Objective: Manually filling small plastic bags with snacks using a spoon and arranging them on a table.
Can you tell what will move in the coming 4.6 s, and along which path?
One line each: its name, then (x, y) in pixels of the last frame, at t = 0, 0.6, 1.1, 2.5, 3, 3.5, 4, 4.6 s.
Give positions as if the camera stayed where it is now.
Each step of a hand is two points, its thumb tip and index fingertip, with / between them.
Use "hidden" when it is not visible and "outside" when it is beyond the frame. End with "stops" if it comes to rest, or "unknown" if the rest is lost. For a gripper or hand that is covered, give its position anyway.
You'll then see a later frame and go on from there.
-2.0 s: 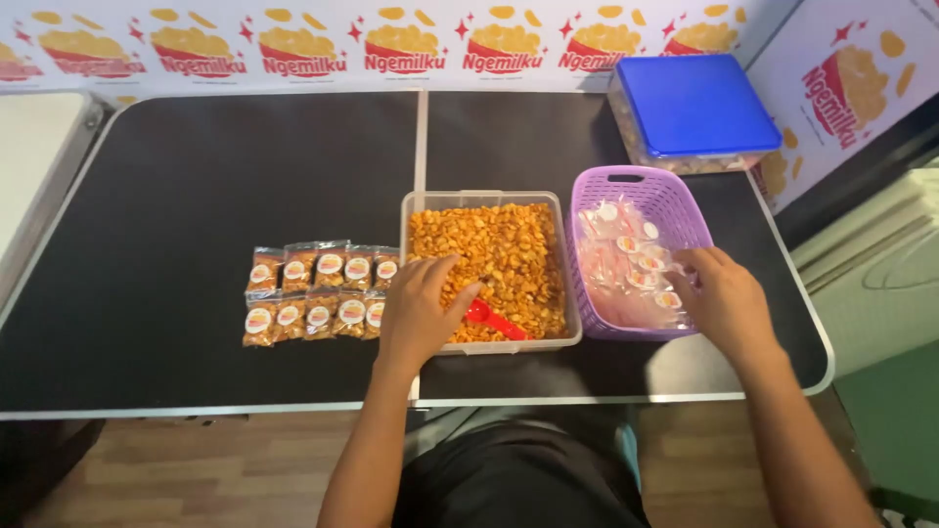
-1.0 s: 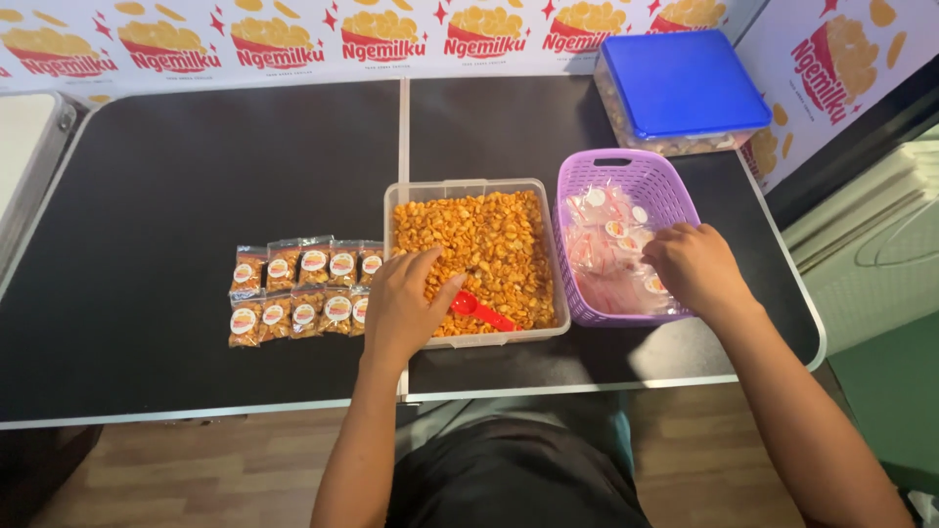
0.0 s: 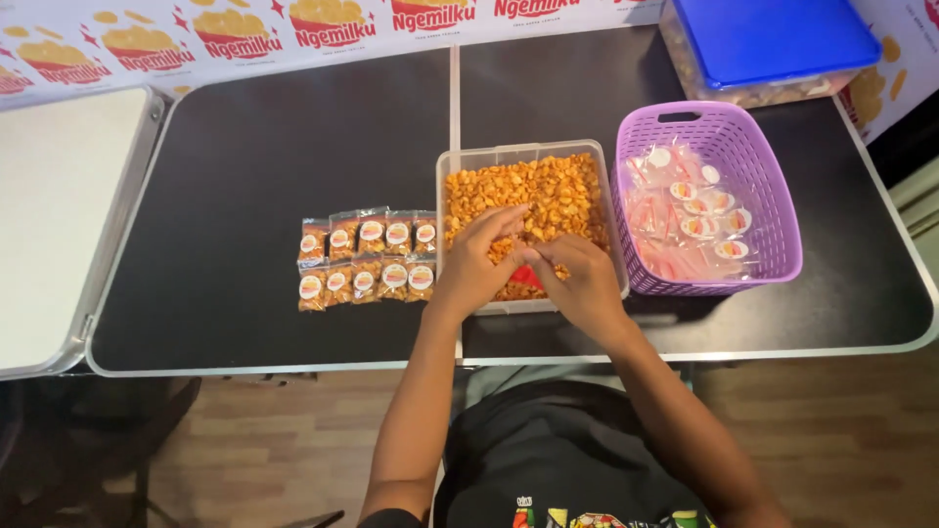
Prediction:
small clear plastic bag with round label: (519, 246) (515, 250) (523, 246) (528, 236) (540, 232) (545, 230) (517, 230) (522, 231)
left hand: (536, 254)/(525, 206) (515, 262)/(527, 205) (512, 261)/(533, 216) (531, 269)/(531, 249) (534, 257)/(533, 255) (527, 248)/(533, 244) (529, 257)/(526, 258) (534, 255)/(529, 259)
right hand: (530, 255)/(530, 263) (535, 260)/(520, 236) (538, 253)/(538, 254) (538, 255)/(537, 256) (538, 257)/(537, 264) (537, 253)/(535, 253) stops

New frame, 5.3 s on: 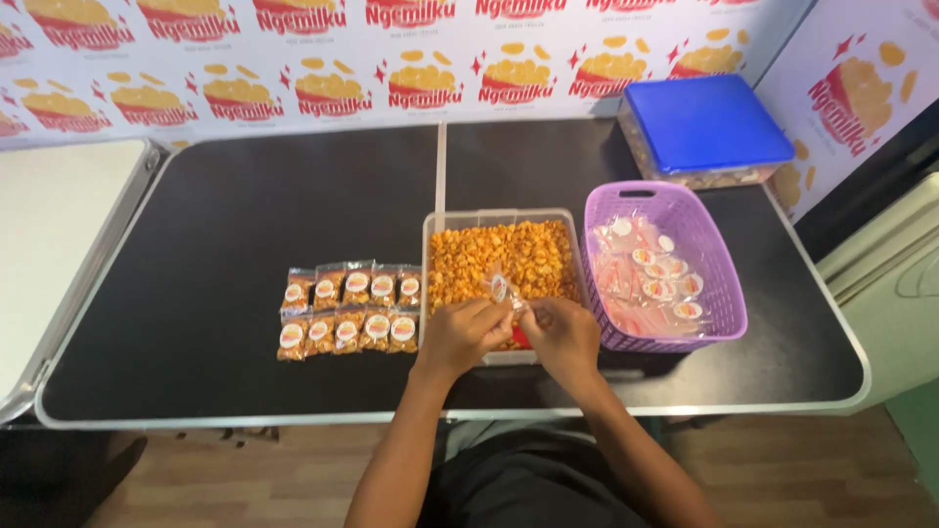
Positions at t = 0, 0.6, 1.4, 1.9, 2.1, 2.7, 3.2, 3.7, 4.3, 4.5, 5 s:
small clear plastic bag with round label: (503, 292) (501, 302) (498, 315) (500, 312) (501, 309) (514, 301) (501, 321) (498, 312) (497, 322) stops
left hand: (506, 316)/(503, 320) (501, 323)/(510, 284) (504, 333)/(514, 294) (503, 331)/(497, 288) (496, 322)/(487, 293) (499, 320)/(492, 275) (509, 344)/(522, 297) (513, 341)/(510, 292) (504, 346)/(514, 301) (501, 344)/(512, 298) (511, 354)/(511, 303)
right hand: (529, 314)/(528, 311) (522, 309)/(518, 311) (514, 314)/(520, 325) (530, 315)/(532, 325) (531, 312)/(531, 320) (538, 309)/(532, 315) (519, 313)/(522, 324) (522, 316)/(523, 321) (520, 319)/(524, 329) (514, 314)/(515, 326) (513, 314)/(513, 333)

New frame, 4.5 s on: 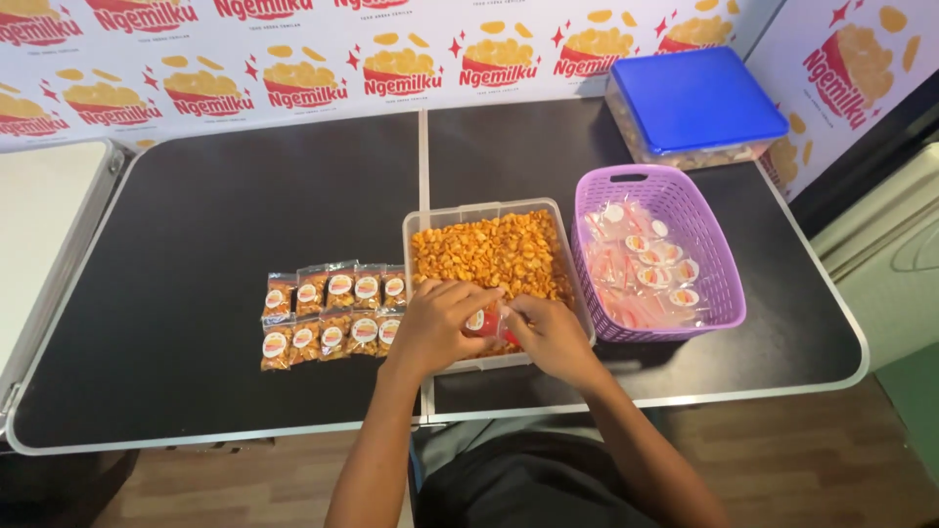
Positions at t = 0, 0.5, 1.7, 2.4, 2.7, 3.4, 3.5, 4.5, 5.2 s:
right hand: (505, 311)/(506, 324) (504, 312)/(504, 331) (509, 308)/(506, 321) (510, 314)/(511, 327) (508, 326)/(518, 324) (498, 314)/(496, 310) (499, 311)/(493, 306) (491, 324)/(483, 308) (513, 316)/(511, 306)

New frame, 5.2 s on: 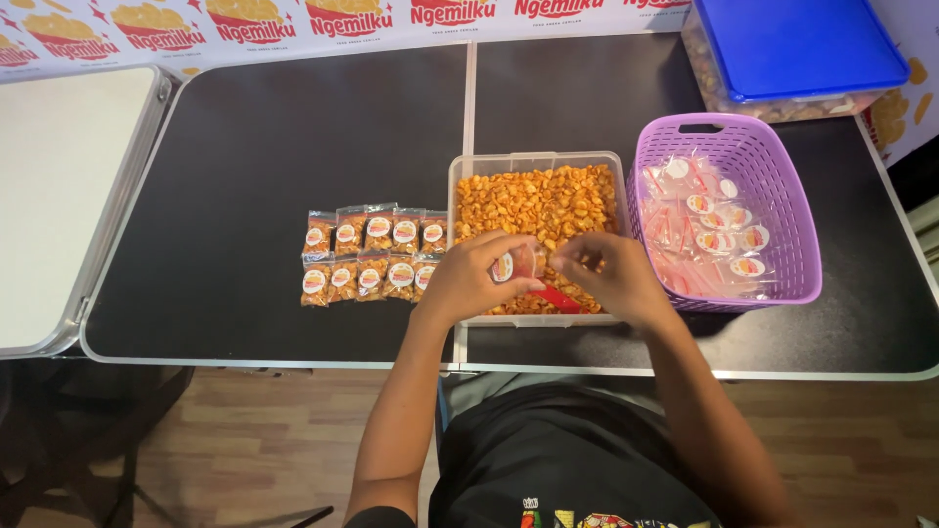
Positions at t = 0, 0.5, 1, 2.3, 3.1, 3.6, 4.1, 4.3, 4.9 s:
small clear plastic bag with round label: (514, 264) (505, 250) (494, 240) (505, 252) (504, 255) (498, 250) (495, 250) (491, 250) (478, 234)
red plastic spoon: (559, 299) (544, 289) (552, 256) (577, 229) (553, 240) (543, 235) (522, 235) (520, 236) (555, 256)
left hand: (537, 291)/(536, 242) (534, 278)/(520, 219) (527, 258)/(504, 203) (537, 274)/(522, 225) (536, 278)/(523, 231) (527, 273)/(515, 228) (517, 259)/(519, 229) (508, 256)/(515, 229) (495, 245)/(499, 215)
right hand: (555, 268)/(555, 257) (554, 304)/(566, 294) (566, 253)/(564, 250) (603, 224)/(601, 224) (564, 243)/(565, 239) (564, 247)/(558, 245) (551, 254)/(544, 256) (551, 255)/(542, 255) (572, 255)/(569, 247)

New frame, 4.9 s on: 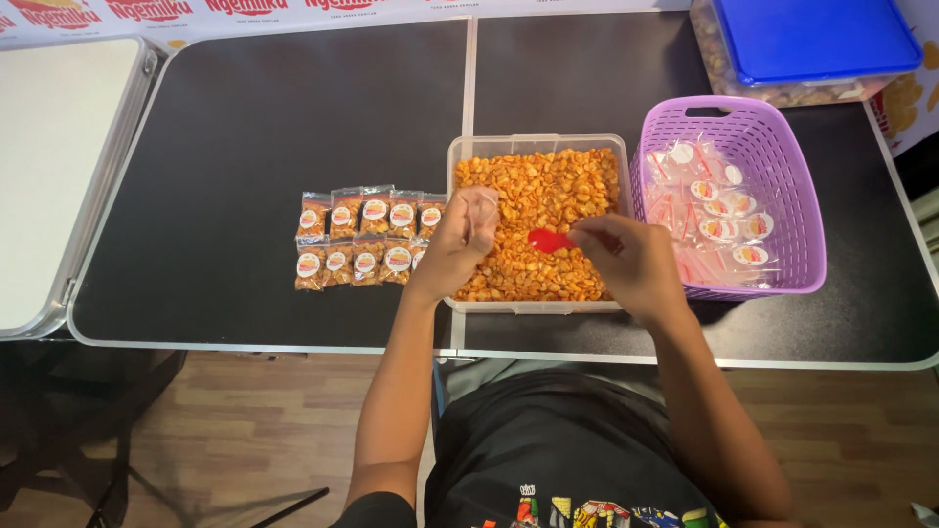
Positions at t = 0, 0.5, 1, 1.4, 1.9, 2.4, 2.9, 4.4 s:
red plastic spoon: (558, 241) (548, 257) (532, 262) (528, 258) (521, 255) (515, 256) (512, 256) (552, 210)
left hand: (496, 228)/(500, 198) (502, 233)/(495, 192) (506, 245)/(496, 187) (507, 237)/(496, 191) (503, 234)/(498, 195) (502, 232)/(499, 193) (502, 233)/(499, 192) (519, 249)/(508, 200)
right hand: (575, 240)/(572, 231) (560, 249)/(558, 248) (551, 254)/(542, 251) (542, 249)/(539, 244) (532, 245)/(531, 240) (530, 242)/(528, 239) (524, 243)/(523, 243) (575, 203)/(575, 200)

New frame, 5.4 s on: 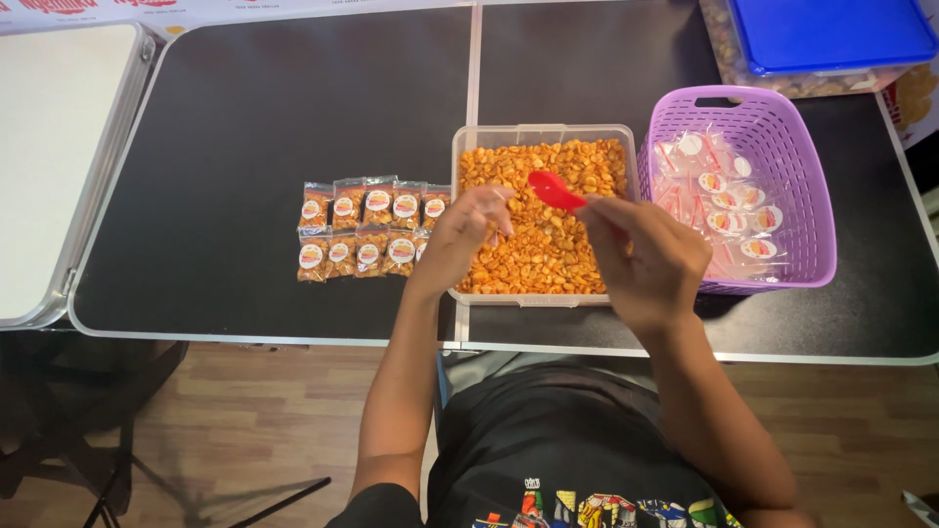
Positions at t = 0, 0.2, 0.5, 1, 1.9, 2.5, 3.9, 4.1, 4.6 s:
small clear plastic bag with round label: (489, 213) (469, 204) (468, 204) (486, 208) (489, 212) (489, 215) stops
red plastic spoon: (563, 197) (569, 206) (550, 236) (532, 263) (532, 271) (525, 271) (545, 205) stops
left hand: (483, 216)/(511, 192) (466, 208)/(499, 191) (462, 209)/(484, 185) (505, 223)/(507, 187) (511, 229)/(511, 187) (513, 231)/(513, 188) (524, 242)/(516, 201) (523, 245)/(513, 204) (518, 232)/(520, 196)
right hand: (592, 208)/(586, 211) (587, 210)/(589, 208) (566, 233)/(563, 230) (552, 253)/(545, 247) (550, 260)/(543, 256) (548, 257)/(541, 257) (565, 210)/(568, 206) (554, 224)/(545, 220) (562, 228)/(556, 225)

